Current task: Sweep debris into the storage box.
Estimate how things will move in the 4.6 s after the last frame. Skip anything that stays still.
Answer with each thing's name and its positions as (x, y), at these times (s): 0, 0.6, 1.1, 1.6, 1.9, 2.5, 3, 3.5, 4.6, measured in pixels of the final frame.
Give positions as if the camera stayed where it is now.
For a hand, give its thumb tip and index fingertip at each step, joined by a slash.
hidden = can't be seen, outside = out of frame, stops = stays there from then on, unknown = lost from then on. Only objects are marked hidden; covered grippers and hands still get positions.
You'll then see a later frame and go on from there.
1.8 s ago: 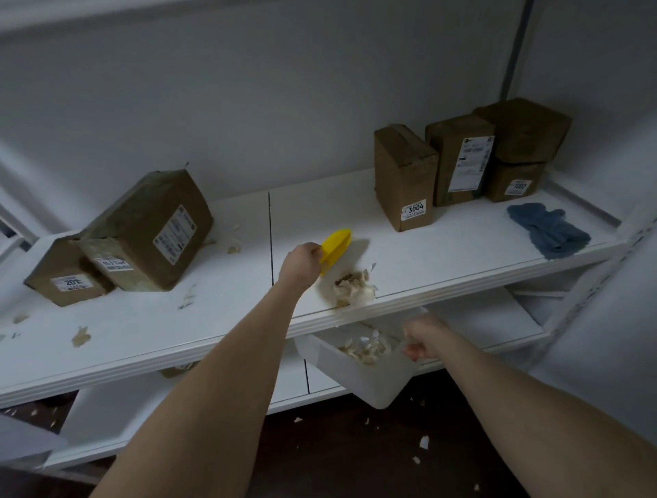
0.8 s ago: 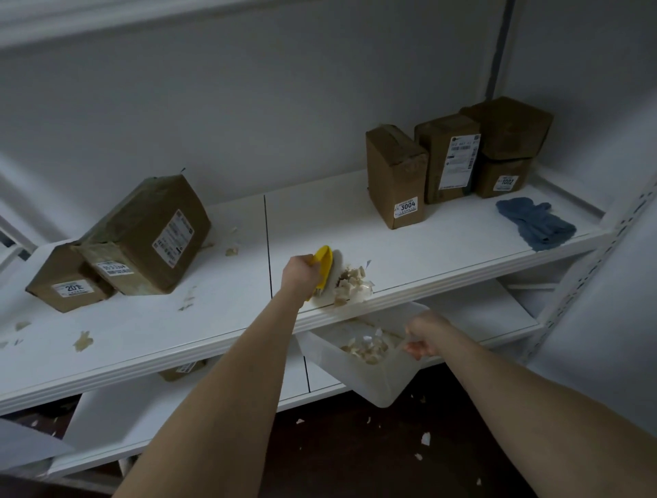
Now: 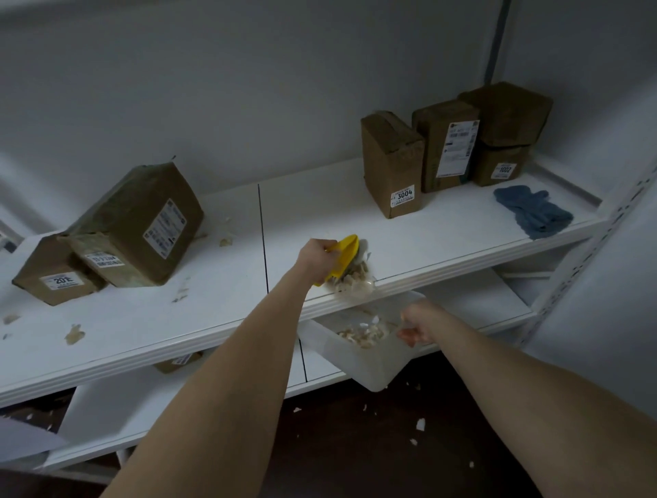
yellow scrub brush: (344, 258) (333, 251) (359, 276) (366, 268) (380, 269) (372, 270) (389, 273) (305, 224) (282, 259)
translucent plastic storage box: (362, 340) (360, 338) (361, 339) (371, 338) (380, 339) (369, 341) (376, 340) (369, 334) (364, 341)
pile of paper scraps: (354, 279) (368, 328) stops
left hand: (340, 246)/(336, 240) (325, 244)/(324, 236) (349, 267)/(349, 258) (357, 264)/(358, 252) (372, 268)/(373, 253) (363, 265)/(362, 254) (379, 268)/(381, 256) (308, 216)/(306, 238) (282, 252)/(279, 271)
right hand: (404, 323)/(406, 326) (405, 314)/(409, 318) (407, 311)/(411, 316) (412, 312)/(412, 318) (420, 312)/(420, 324) (409, 318)/(408, 326) (411, 318)/(410, 319) (412, 311)/(412, 313) (407, 319)/(410, 322)

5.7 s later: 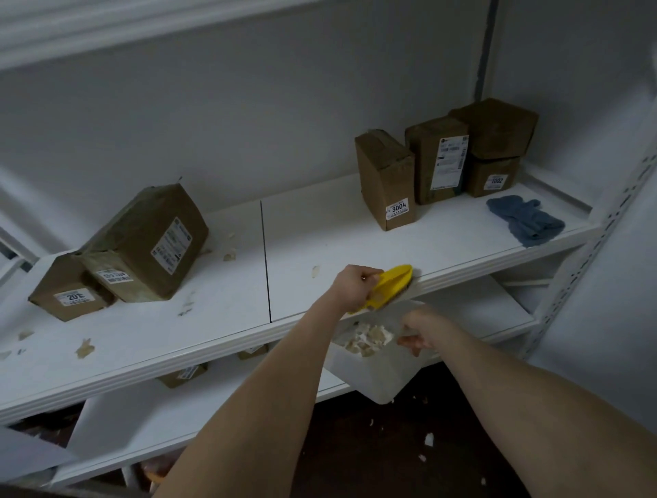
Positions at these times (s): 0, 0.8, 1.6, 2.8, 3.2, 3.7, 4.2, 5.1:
yellow scrub brush: (388, 285) (385, 278) (370, 249) (375, 248) stops
translucent plastic storage box: (374, 351) (374, 350) (377, 352) (337, 363) (338, 364) (337, 367) (343, 371) (334, 366)
left hand: (374, 273)/(380, 272) (370, 263)/(374, 264) (361, 255)/(372, 257) (306, 269)/(311, 270) (305, 266)/(303, 265) (303, 264)/(307, 268) (358, 320)/(359, 316) (399, 364)/(401, 362)
right hand: (401, 325)/(413, 328) (408, 325)/(416, 330) (415, 329)/(415, 328) (378, 333)/(379, 339) (378, 334)/(380, 340) (381, 340)/(382, 342) (391, 347)/(392, 350) (408, 348)/(412, 358)

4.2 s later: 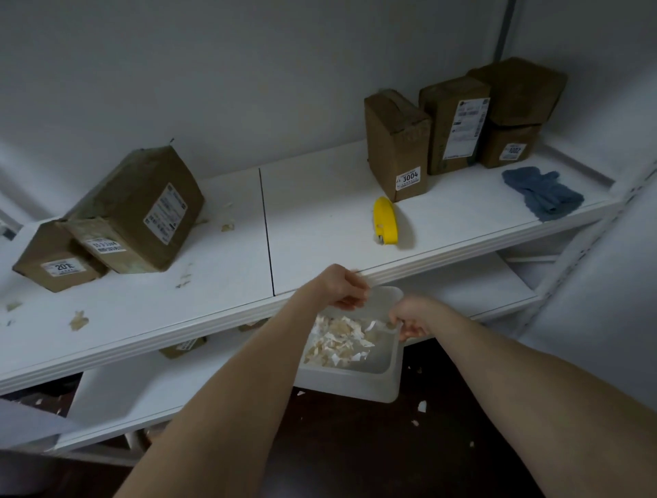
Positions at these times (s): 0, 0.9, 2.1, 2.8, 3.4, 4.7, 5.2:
translucent plastic storage box: (349, 346) (340, 341) (351, 338) (349, 341) (357, 348) (388, 360) (397, 369)
left hand: (367, 296)/(368, 291) (408, 340)/(410, 338) (423, 348)/(426, 342) (416, 339)/(417, 339) (434, 354)/(439, 353) (478, 365)/(475, 364) (416, 326)/(413, 321)
right hand: (399, 323)/(400, 325) (416, 324)/(421, 335) (432, 324)/(433, 324) (427, 336)/(429, 342) (441, 338)/(439, 338) (482, 347)/(483, 355) (475, 328)/(488, 340)

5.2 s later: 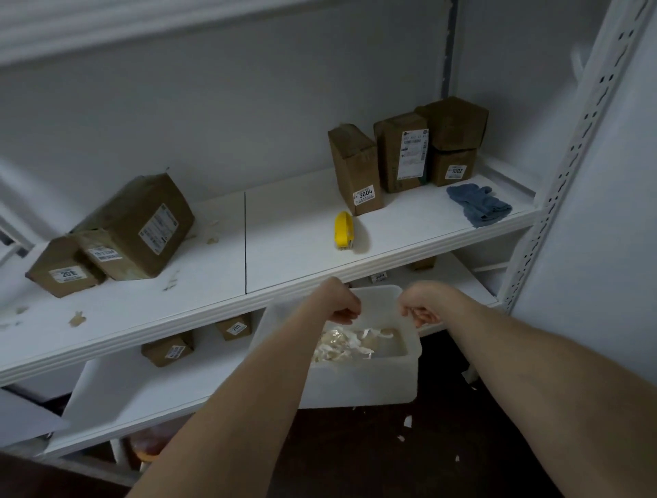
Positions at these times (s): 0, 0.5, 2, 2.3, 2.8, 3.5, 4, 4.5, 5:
yellow scrub brush: (343, 230) (343, 230) (343, 230) (343, 230) (343, 230) (343, 230) (343, 230) (343, 230) (340, 216)
translucent plastic storage box: (344, 349) (302, 309) (281, 213) (278, 210) (278, 211) (287, 204) (289, 203) (289, 203) (292, 198)
left hand: (358, 310)/(358, 308) (345, 265)/(343, 267) (297, 201)/(295, 199) (303, 206)/(301, 202) (311, 217)/(311, 219) (300, 219)/(304, 218) (307, 209)/(308, 203) (288, 195)/(286, 195) (287, 215)/(270, 207)
right hand: (410, 313)/(417, 321) (376, 277)/(378, 281) (320, 190)/(325, 192) (320, 197)/(317, 197) (317, 195)/(312, 197) (318, 196)/(314, 198) (309, 173)/(313, 170) (323, 172)/(328, 164) (349, 209)/(351, 211)

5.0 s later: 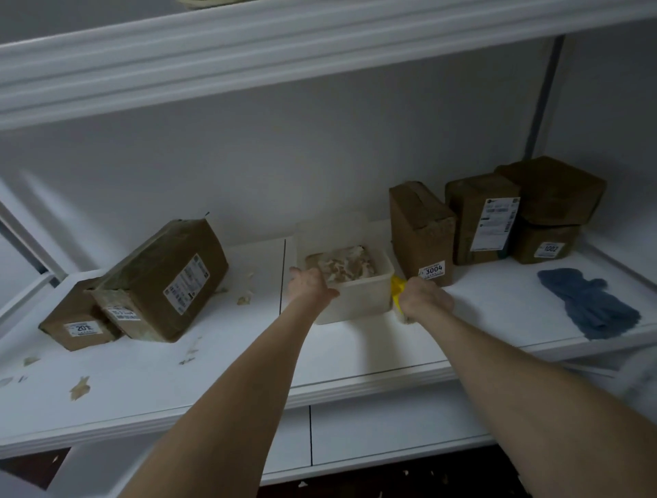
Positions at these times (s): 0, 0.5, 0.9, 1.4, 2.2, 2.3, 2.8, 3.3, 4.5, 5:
yellow scrub brush: (399, 295) (393, 316) (275, 314) (269, 305) (234, 315) (234, 315) (234, 315) (234, 315) hidden (216, 280)
translucent plastic storage box: (344, 269) (342, 264) (327, 265) stops
large taped cardboard box: (161, 280) (161, 280) (161, 280) (161, 280) (162, 283) (164, 282) (224, 214) (277, 256) (285, 261) (285, 261)
left hand: (336, 292)/(316, 276) (311, 280)/(308, 276) (244, 296)/(254, 285) (187, 293)/(199, 283) (129, 246)/(124, 256) (132, 247)/(134, 262) (192, 204)/(201, 211) (245, 250)/(255, 246) (191, 283)/(184, 282) (177, 290)/(168, 287)
right hand: (415, 294)/(415, 293) (391, 309)/(402, 308) (268, 305)/(274, 314) (260, 300)/(269, 300) (150, 258)/(169, 272) (133, 261)/(160, 273) (210, 203)/(223, 207) (273, 231)/(276, 231) unknown

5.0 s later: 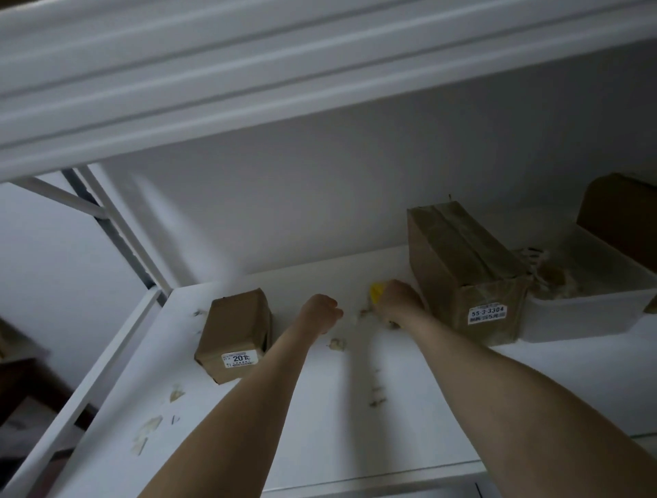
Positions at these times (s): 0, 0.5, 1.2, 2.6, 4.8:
yellow scrub brush: (379, 298) (382, 302) (374, 327) (385, 336) (292, 305)
small cardboard box labeled 20: (235, 335) (235, 335) (235, 335) (265, 292) (419, 290)
left hand: (336, 310)/(336, 308) (335, 315)/(334, 311) (349, 318)/(351, 312) (262, 290)/(255, 285) (283, 317)/(288, 327)
right hand: (381, 292)/(385, 301) (380, 284)/(385, 302) (366, 310)/(371, 316) (272, 292)/(284, 294) (385, 315)/(382, 317)

